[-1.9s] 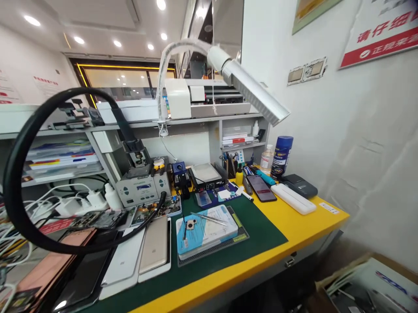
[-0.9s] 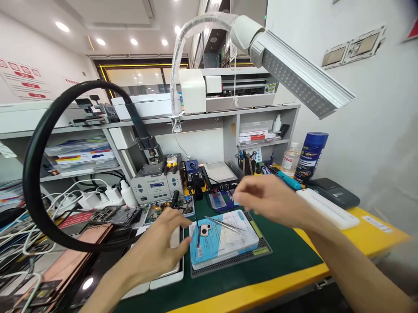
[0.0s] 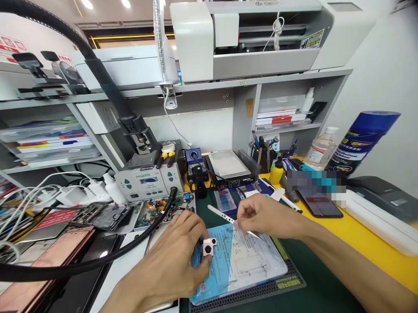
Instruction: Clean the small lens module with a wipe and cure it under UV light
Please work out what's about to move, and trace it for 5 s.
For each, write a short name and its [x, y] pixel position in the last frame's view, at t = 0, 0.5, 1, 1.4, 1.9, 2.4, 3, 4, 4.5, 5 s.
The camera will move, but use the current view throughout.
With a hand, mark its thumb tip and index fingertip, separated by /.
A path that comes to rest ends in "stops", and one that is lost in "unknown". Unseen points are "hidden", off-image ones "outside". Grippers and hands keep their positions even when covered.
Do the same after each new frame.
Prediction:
small lens module with black flex cable: [208, 248] [208, 248] [210, 252] [212, 253] [207, 233] [218, 208] [225, 211] [223, 222] stops
silver metal tweezers: [232, 222] [231, 209] [232, 211] [231, 211] [236, 200] [235, 198] [236, 195] [238, 203] stops
left hand: [203, 253]/[207, 247] [194, 245]/[203, 244] [197, 246]/[198, 255] [201, 247]/[201, 253] [200, 230]/[197, 235] [212, 204]/[209, 215] [208, 216]/[208, 221] [222, 232]/[217, 238] [223, 235]/[216, 238] [221, 231]/[218, 240]
right hand: [239, 227]/[244, 230] [228, 207]/[238, 211] [229, 206]/[226, 206] [229, 207]/[228, 209] [243, 212]/[238, 209] [229, 212]/[233, 218] [232, 212]/[239, 217] [227, 221]/[237, 225] stops

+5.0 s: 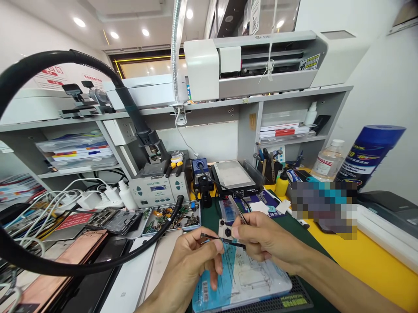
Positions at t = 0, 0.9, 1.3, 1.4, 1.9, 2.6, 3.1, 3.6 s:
left hand: [223, 239]/[220, 249] [216, 230]/[222, 241] [225, 236]/[222, 247] [225, 236]/[223, 247] [228, 238]/[224, 245] [227, 238]/[224, 246] [225, 238]/[223, 253] [229, 243]/[224, 246]
right hand: [231, 233]/[242, 235] [232, 227]/[243, 230] [231, 230]/[242, 233] [232, 231]/[243, 233] [235, 233]/[251, 235] [235, 233]/[244, 233] [232, 235]/[241, 240] [231, 233]/[239, 236]

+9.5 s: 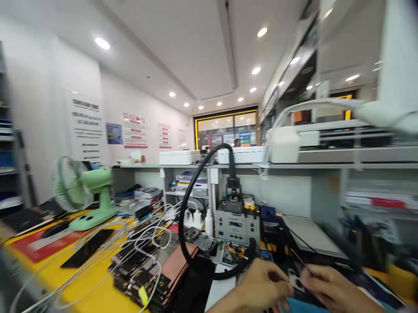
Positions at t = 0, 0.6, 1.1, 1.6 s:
small lens module with black flex cable: [296, 282] [299, 288] [300, 291] [300, 301]
silver metal tweezers: [303, 264] [322, 284] [324, 286] [321, 289]
left hand: [297, 291]/[295, 296] [303, 292]/[300, 295] [313, 308]/[305, 284] [307, 310]/[305, 293]
right hand: [297, 276]/[308, 292] [307, 281]/[318, 298] [315, 296]/[321, 308] [314, 303]/outside

